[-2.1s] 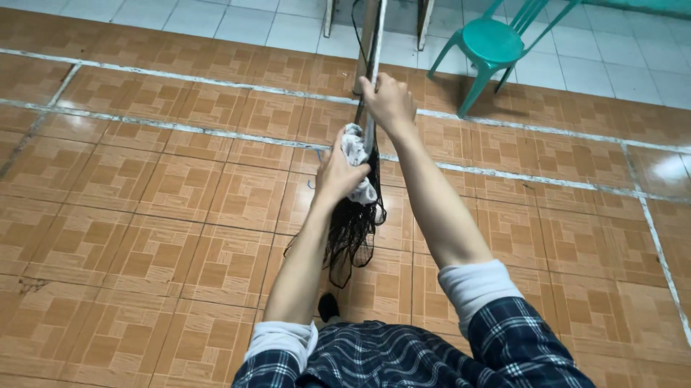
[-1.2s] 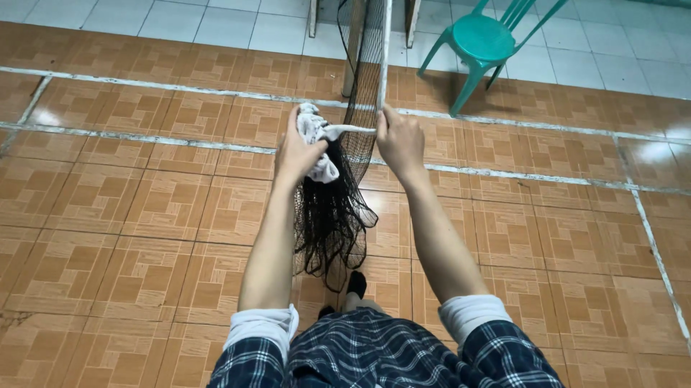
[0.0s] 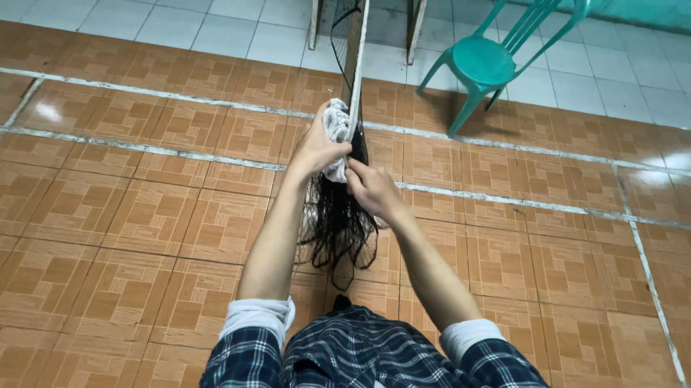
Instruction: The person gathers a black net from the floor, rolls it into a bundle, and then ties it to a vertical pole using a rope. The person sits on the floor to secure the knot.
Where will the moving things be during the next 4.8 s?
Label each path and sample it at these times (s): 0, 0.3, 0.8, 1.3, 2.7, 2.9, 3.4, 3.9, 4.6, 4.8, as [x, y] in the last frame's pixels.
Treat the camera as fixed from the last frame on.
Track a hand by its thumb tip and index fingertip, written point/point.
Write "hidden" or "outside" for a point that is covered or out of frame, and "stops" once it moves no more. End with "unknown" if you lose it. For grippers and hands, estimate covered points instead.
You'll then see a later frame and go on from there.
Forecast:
black net with white band: [340, 185] [345, 187] [339, 176] [322, 135] [343, 93] [346, 93] [351, 87] [349, 58] [342, 15] [336, 15]
left hand: [357, 149]/[334, 100] [358, 150]/[331, 107] [350, 144]/[325, 104] [331, 91]/[301, 57] [362, 52]/[348, 13] [359, 51]/[340, 13] [355, 56]/[334, 13] [340, 24]/outside outside outside
right hand: [345, 174]/[340, 174] [366, 102]/[364, 103] [366, 55]/[366, 60] [374, 61]/[372, 59] [348, 74]/[347, 70] [362, 37]/[360, 41] outside outside outside outside

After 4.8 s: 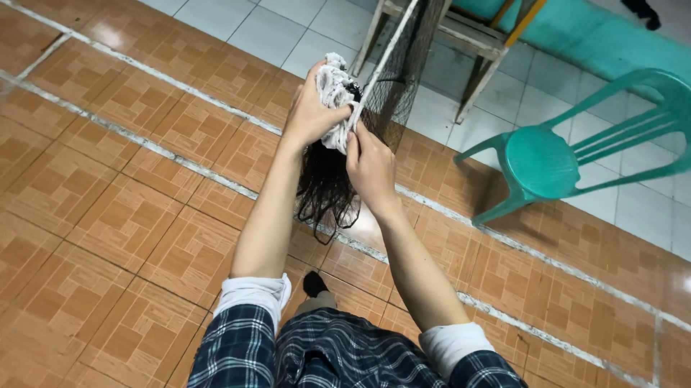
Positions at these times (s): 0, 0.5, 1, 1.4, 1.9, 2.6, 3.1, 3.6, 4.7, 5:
black net with white band: [330, 151] [307, 141] [270, 135] [247, 156] [250, 197] [266, 224] [274, 229] [273, 236] [280, 251] [284, 247]
left hand: [343, 113]/[324, 60] [321, 90]/[292, 48] [258, 85]/[210, 52] [245, 112]/[183, 94] [245, 151]/[178, 160] [250, 189]/[204, 205] [261, 205]/[223, 219] [259, 212]/[229, 233] [273, 243]/[248, 256] [276, 245]/[255, 257]
right hand: [353, 138]/[352, 118] [312, 118]/[318, 99] [273, 116]/[285, 104] [260, 134]/[263, 127] [247, 171]/[246, 166] [287, 214]/[284, 220] [280, 227]/[296, 230] [275, 236]/[283, 230] [283, 243]/[277, 239] [280, 245]/[278, 233]

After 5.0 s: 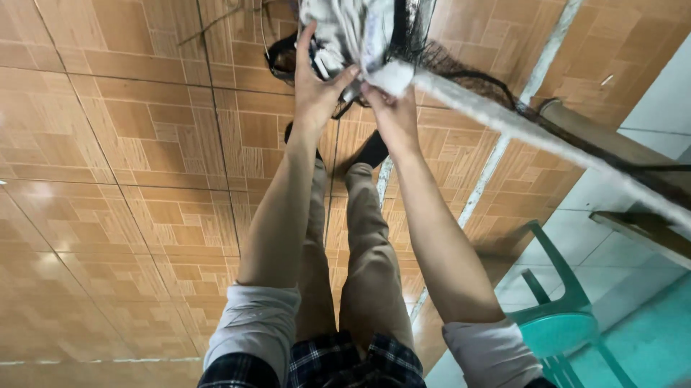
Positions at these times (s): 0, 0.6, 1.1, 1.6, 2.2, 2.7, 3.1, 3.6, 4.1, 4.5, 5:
black net with white band: [356, 38] [352, 54] [351, 41] [352, 24] stops
left hand: [359, 71]/[315, 23] [351, 58]/[312, 18] [353, 80]/[334, 59] [366, 115]/[355, 93] [374, 125]/[350, 86] [477, 219]/[485, 138] [633, 316]/[653, 263] outside outside outside outside
right hand: [362, 88]/[387, 61] [403, 69]/[413, 75] [379, 104]/[379, 112] [389, 131]/[393, 127] [425, 169]/[428, 147] [587, 321]/[550, 267] [647, 338]/[614, 312] outside/[650, 385] outside outside outside

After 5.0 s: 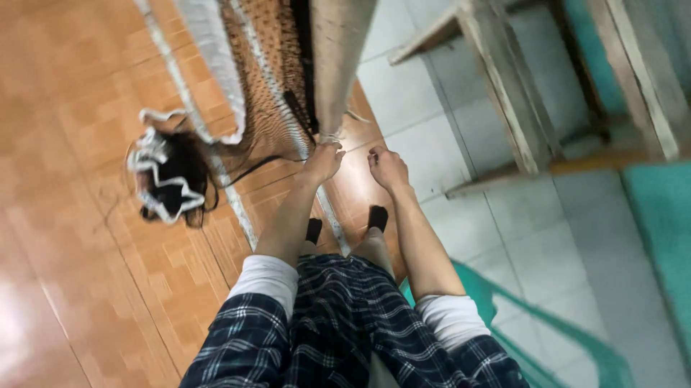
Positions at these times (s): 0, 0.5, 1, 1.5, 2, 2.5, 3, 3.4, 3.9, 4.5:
left hand: [343, 153]/[341, 149] [315, 160]/[312, 157] [332, 148]/[333, 138] [335, 140]/[331, 136] [336, 137]/[329, 132] [337, 147]/[336, 144] [334, 153]/[333, 145] [336, 147]/[336, 143] [326, 147]/[324, 140] [335, 141]/[330, 136]
right hand: [372, 159]/[372, 155] [349, 143]/[345, 141] [339, 138]/[341, 138] [339, 142]/[338, 142] [342, 149]/[341, 152] [343, 151]/[340, 149] [339, 157]/[337, 153] [341, 154]/[339, 145] [333, 155]/[332, 150] [341, 137]/[340, 136]

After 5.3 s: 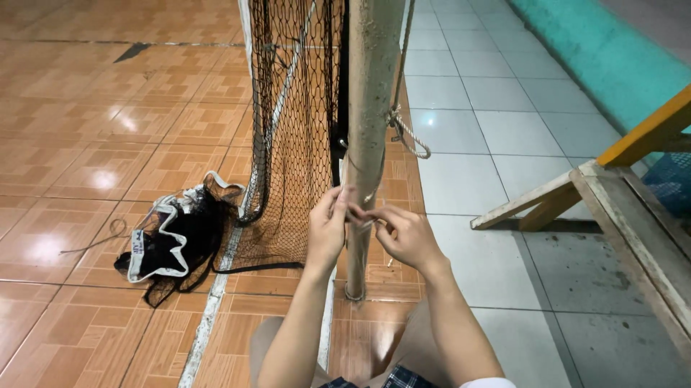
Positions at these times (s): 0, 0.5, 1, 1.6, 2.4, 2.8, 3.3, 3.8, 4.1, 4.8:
thin white string: [364, 207] [375, 188] hidden hidden hidden hidden hidden hidden hidden hidden
left hand: [346, 194]/[355, 185] [365, 186]/[371, 168] [391, 158]/[393, 144] [405, 139]/[398, 135] [390, 157]/[396, 156] [410, 133]/[400, 130] [397, 135]/[407, 141] [399, 149]/[399, 162] [396, 159]/[393, 166] [396, 166]/[389, 173]
right hand: [377, 222]/[371, 217] [388, 179]/[387, 166] [401, 152]/[411, 139] [392, 174]/[393, 183] [400, 131]/[393, 134] [390, 173]/[389, 173] [414, 141]/[407, 141] [391, 127]/[394, 125] [394, 136]/[392, 131] [400, 141]/[398, 128]

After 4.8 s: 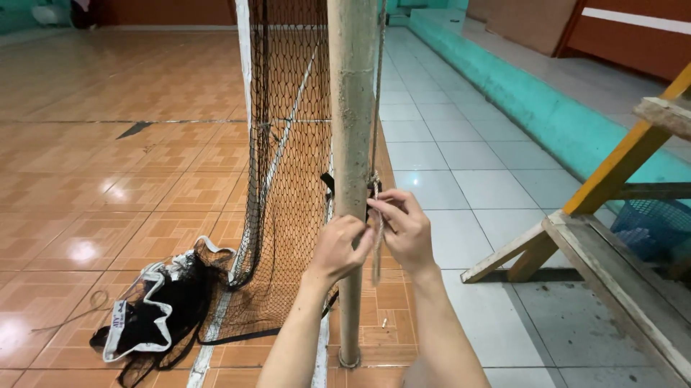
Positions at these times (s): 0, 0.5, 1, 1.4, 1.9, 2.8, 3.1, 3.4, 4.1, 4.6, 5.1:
left hand: [372, 231]/[366, 237] [368, 186]/[370, 181] [373, 181]/[368, 181] [370, 182]/[368, 185] [363, 187]/[364, 191] [376, 206]/[371, 211] [370, 216]/[371, 212] [383, 199]/[373, 200] [377, 224]/[380, 225] [378, 212]/[377, 216] [370, 215]/[374, 220]
right hand: [372, 209]/[369, 199] [374, 200]/[368, 192] [385, 199]/[379, 192] [374, 179]/[376, 171] [369, 190]/[373, 182] [382, 194]/[377, 191] [376, 199]/[370, 198] [381, 221]/[371, 215] [379, 210]/[377, 208] [385, 233]/[381, 223] [378, 205]/[376, 204]

